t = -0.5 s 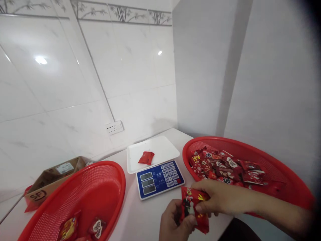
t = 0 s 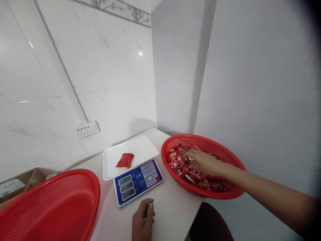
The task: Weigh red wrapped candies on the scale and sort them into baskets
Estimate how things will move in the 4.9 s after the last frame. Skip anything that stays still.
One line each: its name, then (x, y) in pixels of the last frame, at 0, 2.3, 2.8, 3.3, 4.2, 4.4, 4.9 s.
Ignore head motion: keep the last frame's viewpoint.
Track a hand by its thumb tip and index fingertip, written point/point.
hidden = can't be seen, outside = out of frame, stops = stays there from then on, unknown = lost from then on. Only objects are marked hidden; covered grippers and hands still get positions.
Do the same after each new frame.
small red candies with white print: hidden (172, 134) (144, 144) (137, 153) stops
small orange-red wrapped candy: hidden hidden hidden hidden (169, 238) (171, 230) hidden
right hand: (193, 165)/(183, 154) (168, 138)/(169, 137) (138, 144)/(140, 147) (141, 145)/(142, 144) (158, 211)/(153, 209) (158, 206)/(153, 208) (163, 202)/(161, 197)

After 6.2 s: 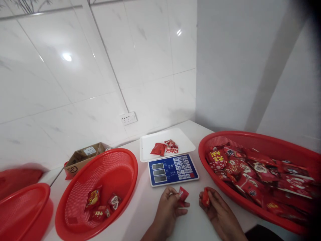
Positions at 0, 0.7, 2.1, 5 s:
small red wrapped candy: (183, 195) (167, 152) stops
small orange-red wrapped candy: (206, 197) (203, 202) (185, 217) (169, 147)
left hand: (180, 193)/(176, 194) (168, 153)/(171, 150) (187, 218)/(185, 218) unknown
right hand: (208, 193)/(205, 190) (207, 194)/(201, 193) (190, 210)/(193, 221) (192, 204)/(195, 216)

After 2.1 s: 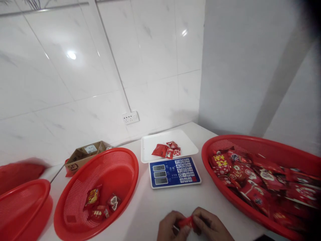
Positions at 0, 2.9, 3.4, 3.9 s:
red plastic basket: (21, 210) (21, 210) (21, 210) (60, 213)
small orange-red wrapped candy: (186, 222) (172, 149) stops
right hand: (192, 215)/(195, 226) (194, 209)/(197, 222) stops

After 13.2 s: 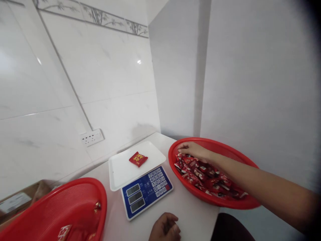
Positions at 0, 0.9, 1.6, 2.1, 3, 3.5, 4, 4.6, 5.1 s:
red candy with white dots: hidden hidden hidden hidden hidden (185, 170) (169, 218) (164, 209) (133, 171)
red candy with round white label: hidden hidden hidden hidden hidden (204, 182) outside (176, 224) (154, 193)
left hand: (176, 226)/(176, 221) (177, 227)/(176, 222) (177, 227)/(176, 223) (177, 227)/(176, 222) (177, 227)/(177, 222) (177, 228)/(178, 222) (172, 224)/(175, 234) (153, 209)/(165, 215) (144, 205)/(162, 213)
right hand: (178, 151)/(176, 152) (152, 154)/(151, 148) (196, 179)/(192, 174) (198, 162)/(199, 162) (198, 178)/(195, 177) (185, 175)/(181, 172) (166, 212)/(173, 223) (163, 202)/(165, 213) (145, 177)/(146, 180)

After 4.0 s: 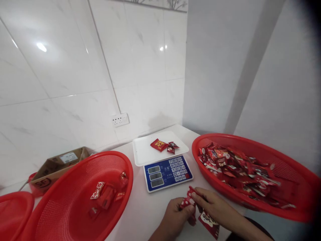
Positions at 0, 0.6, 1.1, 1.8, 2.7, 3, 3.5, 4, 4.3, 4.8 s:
red candy with white dots: (189, 200) (184, 191) (155, 153) stops
red candy with round white label: (208, 222) (200, 205) (177, 174) (190, 202) (191, 205) (190, 205) (193, 206) (194, 206) (176, 173) (168, 150)
left hand: (194, 204)/(195, 213) (175, 188)/(185, 196) (166, 182)/(182, 194) (190, 198)/(187, 200) (190, 199)/(193, 209) (190, 199)/(194, 211) (189, 194)/(194, 210) (197, 198)/(194, 199) (179, 171)/(173, 168) (171, 162)/(168, 162)
right hand: (189, 193)/(194, 204) (187, 184)/(187, 194) (170, 159)/(169, 162) (196, 194)/(192, 192) (191, 197)/(193, 212) (191, 199)/(194, 213) (197, 200)/(196, 215) (202, 199)/(196, 213) (208, 194)/(203, 209) (206, 197)/(202, 211)

